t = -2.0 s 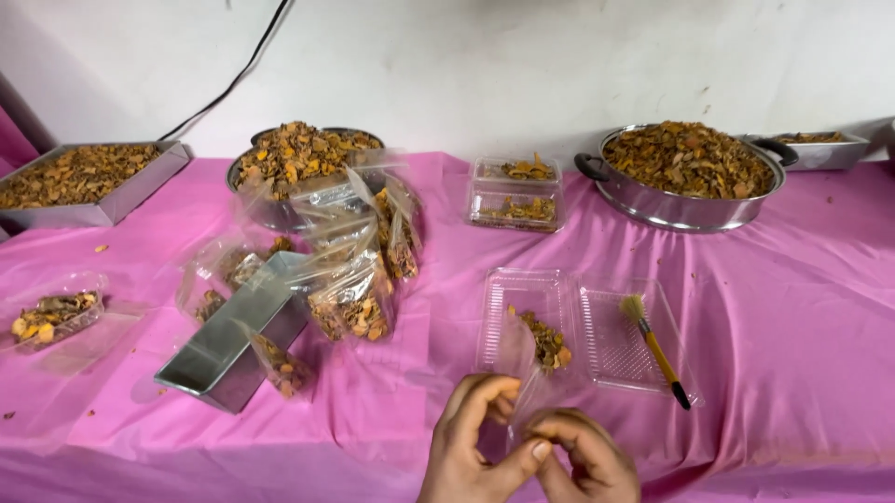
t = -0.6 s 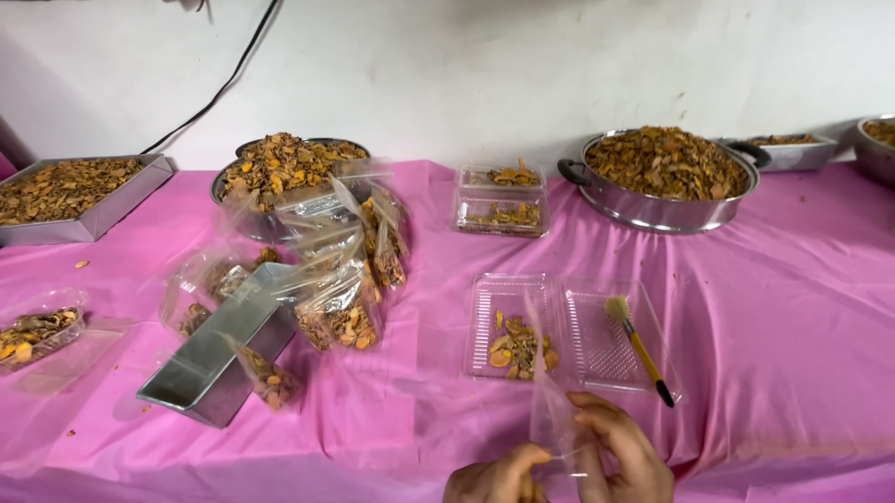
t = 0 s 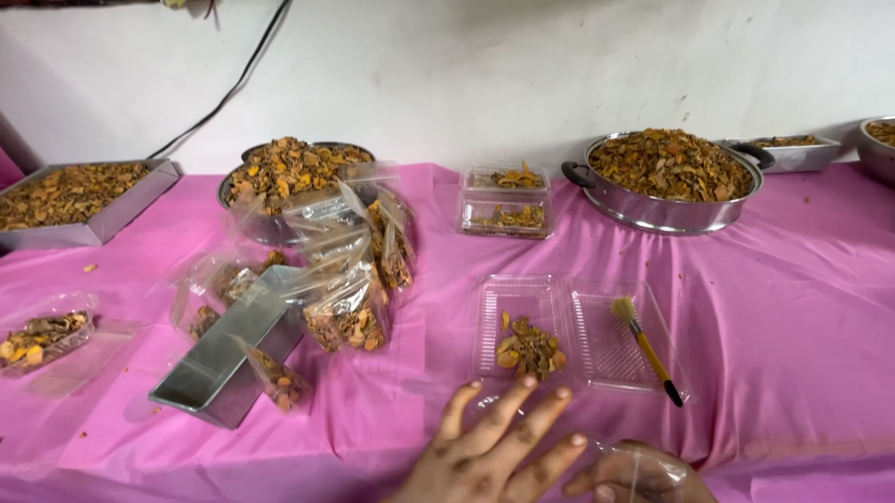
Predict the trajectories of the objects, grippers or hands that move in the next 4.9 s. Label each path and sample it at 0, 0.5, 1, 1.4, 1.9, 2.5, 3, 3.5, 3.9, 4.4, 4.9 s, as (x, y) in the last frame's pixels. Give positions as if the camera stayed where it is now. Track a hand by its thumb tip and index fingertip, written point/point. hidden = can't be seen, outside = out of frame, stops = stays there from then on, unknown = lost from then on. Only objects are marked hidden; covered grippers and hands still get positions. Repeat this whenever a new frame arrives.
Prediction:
clear plastic zip bag: (587, 454) (609, 443) (618, 446) (582, 444) (492, 359) (483, 336) (490, 344) (493, 313) (469, 300) (484, 324) (489, 322)
small pile of dried orange-brown slices: (529, 349) (529, 349) (529, 349) (529, 349) (529, 349) (527, 374) (533, 365) (531, 362) (524, 356) (531, 365) (535, 355)
left hand: (554, 491)/(573, 426) (516, 479)/(532, 388) (532, 477)/(529, 385) (597, 434)/(608, 406) (519, 418)/(512, 326) (506, 364)/(516, 294) (503, 379)/(501, 312) (517, 343)/(498, 275) (507, 318)/(489, 255) (504, 364)/(491, 288) (523, 367)/(505, 292)
right hand: (591, 499)/(573, 490) (633, 461)/(616, 431) (673, 473)/(653, 436) (604, 465)/(584, 429) (602, 364)/(585, 348) (556, 399)/(523, 362) (548, 341)/(538, 318) (549, 283)/(525, 255) (528, 355)/(510, 314) (525, 361)/(521, 338) (539, 300)/(543, 290)

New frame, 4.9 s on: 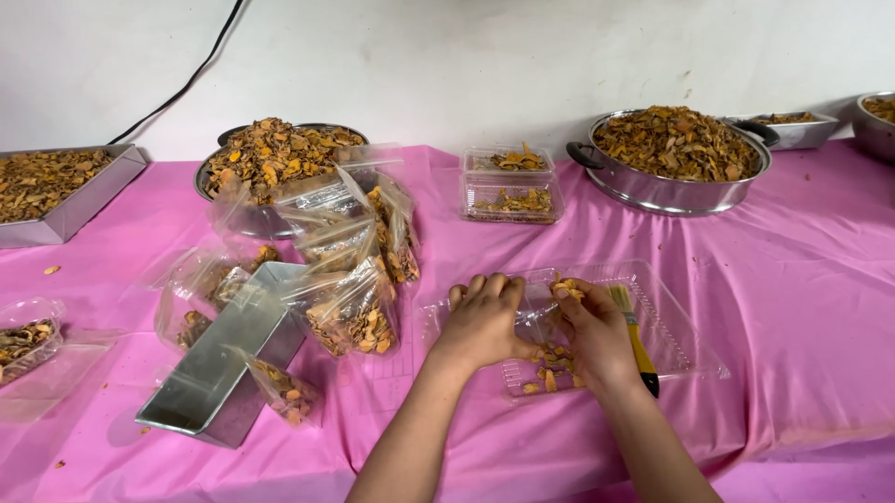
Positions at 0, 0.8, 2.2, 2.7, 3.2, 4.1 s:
clear plastic zip bag: (503, 316) (528, 311) (484, 334) (470, 340) (468, 343) (515, 307)
small pile of dried orange-brown slices: (557, 349) (555, 360) (541, 371) (525, 365) (529, 363) (489, 348)
left hand: (543, 361)/(518, 284) (563, 344)/(530, 263) (546, 345)/(520, 304) (530, 339)/(514, 322) (536, 339)/(520, 319) (558, 335)/(531, 260)
right hand: (556, 291)/(558, 280) (595, 235)/(569, 222) (590, 380)/(562, 372) (552, 388)/(512, 349) (547, 370)/(525, 368) (565, 273)/(542, 248)

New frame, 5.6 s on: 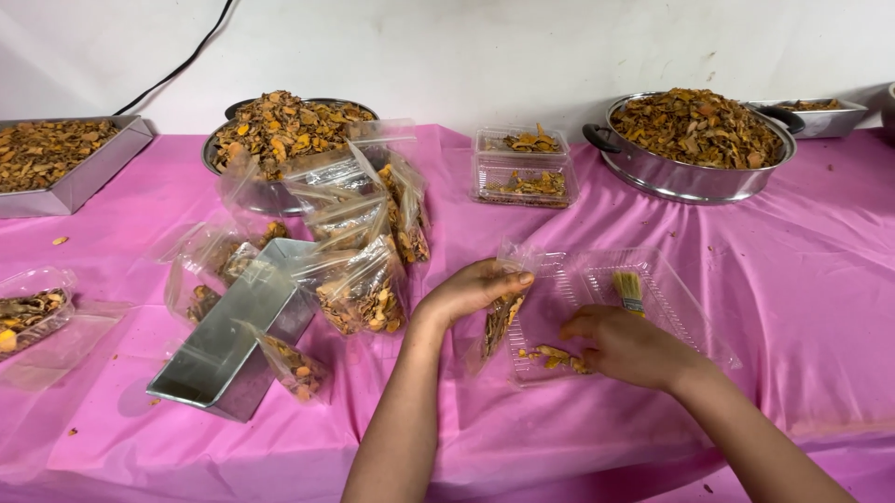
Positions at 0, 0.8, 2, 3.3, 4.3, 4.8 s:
clear plastic zip bag: (501, 310) (498, 312) (521, 300) stops
small pile of dried orange-brown slices: (501, 316) (497, 321) (498, 333) (502, 341) (508, 330) (511, 331)
left hand: (540, 276)/(525, 288) (537, 272)/(521, 285) (563, 331)/(549, 267) (574, 327)/(536, 263) (574, 298)/(540, 269) (571, 301)/(542, 267)
right hand: (581, 358)/(564, 345) (534, 372)/(517, 356) (566, 257)/(554, 243) (579, 265)/(567, 247) (550, 356)/(541, 355) (539, 374)/(541, 367)

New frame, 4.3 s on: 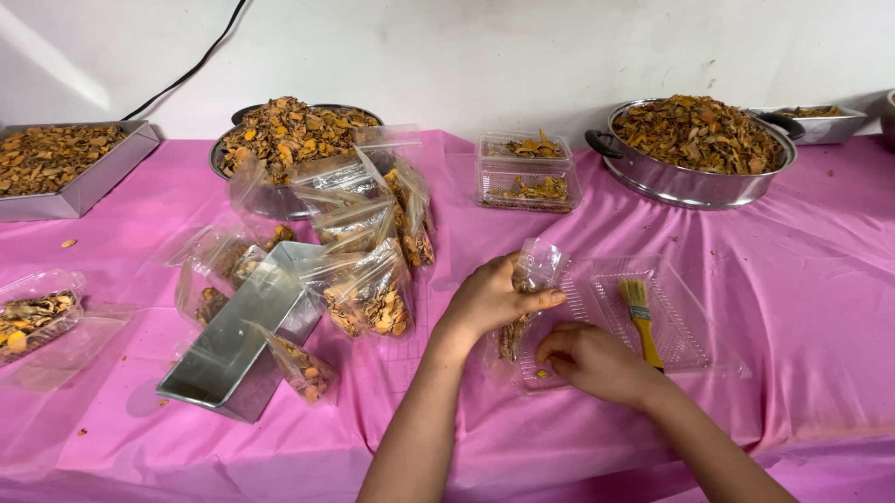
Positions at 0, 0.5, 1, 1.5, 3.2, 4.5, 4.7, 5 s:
clear plastic zip bag: (520, 310) (523, 307) (522, 307) (530, 304) (618, 318) hidden hidden (592, 476)
small pile of dried orange-brown slices: (512, 333) (515, 333) (510, 334) (512, 339) (617, 336) hidden hidden outside
left hand: (576, 301)/(543, 273) (574, 303)/(545, 271) (582, 310)/(541, 262) (576, 320)/(536, 256) (635, 366)/(620, 254) outside/(623, 501) (619, 501)/(630, 469) (579, 441)/(577, 453)
right hand: (553, 359)/(543, 358) (542, 377)/(543, 370) (585, 324)/(576, 318) (589, 298)/(578, 290) (644, 309)/(643, 299) unknown

